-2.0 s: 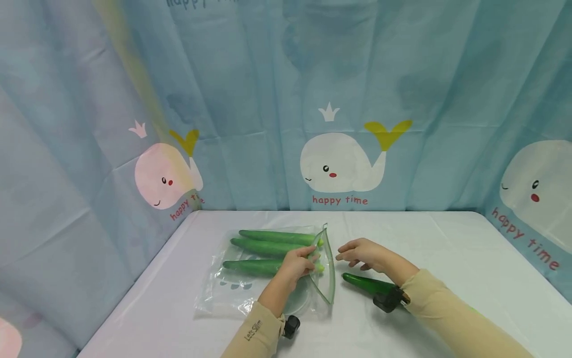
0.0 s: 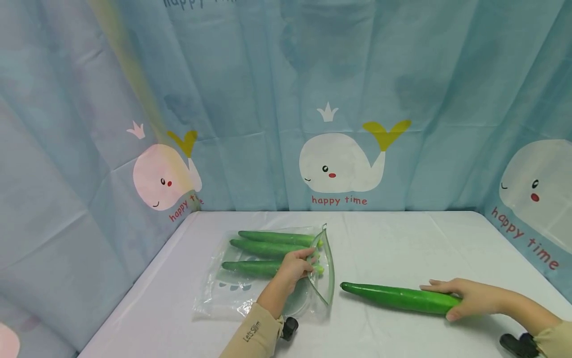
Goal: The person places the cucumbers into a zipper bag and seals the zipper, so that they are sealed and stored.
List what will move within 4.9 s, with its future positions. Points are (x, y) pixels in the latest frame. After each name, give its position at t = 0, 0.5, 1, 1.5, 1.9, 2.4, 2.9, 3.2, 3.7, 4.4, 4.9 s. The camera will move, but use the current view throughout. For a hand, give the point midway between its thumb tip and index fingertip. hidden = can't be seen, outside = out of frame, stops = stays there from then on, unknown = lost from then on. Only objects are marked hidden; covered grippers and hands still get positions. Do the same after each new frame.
green cucumber: (408, 299) (406, 292) (401, 273) (388, 274) (383, 279) (369, 282) (359, 284) (350, 286) (338, 287) (329, 289) (321, 289)
right hand: (433, 303) (430, 294) (429, 271) (421, 266) (413, 265) (398, 267) (386, 270) (376, 272) (367, 273) (358, 278) (350, 280)

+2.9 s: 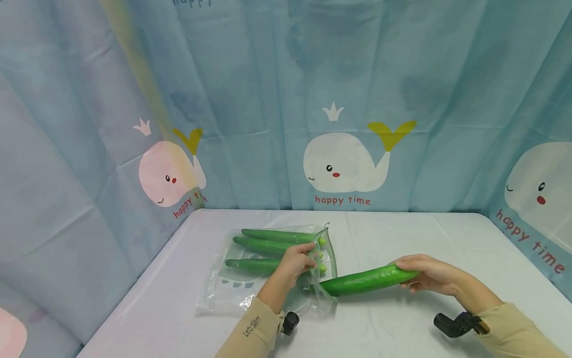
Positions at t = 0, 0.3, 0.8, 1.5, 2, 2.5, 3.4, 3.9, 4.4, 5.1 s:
green cucumber: (363, 281) (354, 283) (342, 285) (333, 286) (324, 287) (317, 285) (301, 284) (294, 285) (276, 286) (268, 285)
right hand: (389, 270) (379, 271) (370, 273) (361, 277) (353, 280) (352, 282) (341, 280) (336, 282) (322, 280) (333, 238)

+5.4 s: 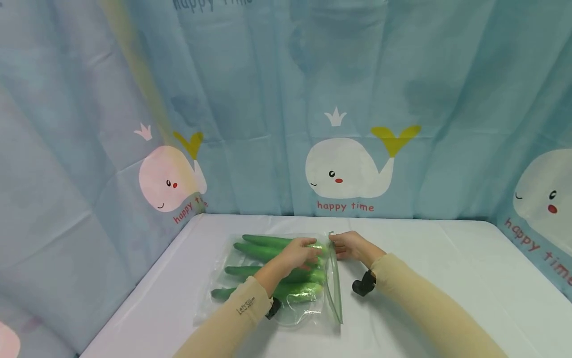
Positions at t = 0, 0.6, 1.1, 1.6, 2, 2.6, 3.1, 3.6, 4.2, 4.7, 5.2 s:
left hand: (311, 248) (315, 225) (316, 229) (315, 230) (315, 233) (315, 226) (314, 224) stops
right hand: (326, 240) (322, 234) (317, 234) (322, 245) (320, 244) (322, 253) (323, 257) (323, 260) (324, 269) (326, 274) (327, 281)

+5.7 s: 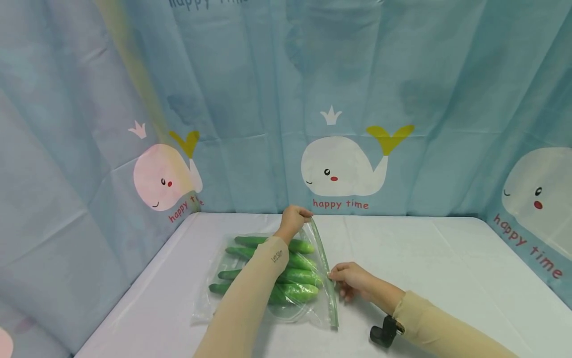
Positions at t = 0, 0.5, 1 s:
right hand: (324, 283) (326, 290) (327, 296)

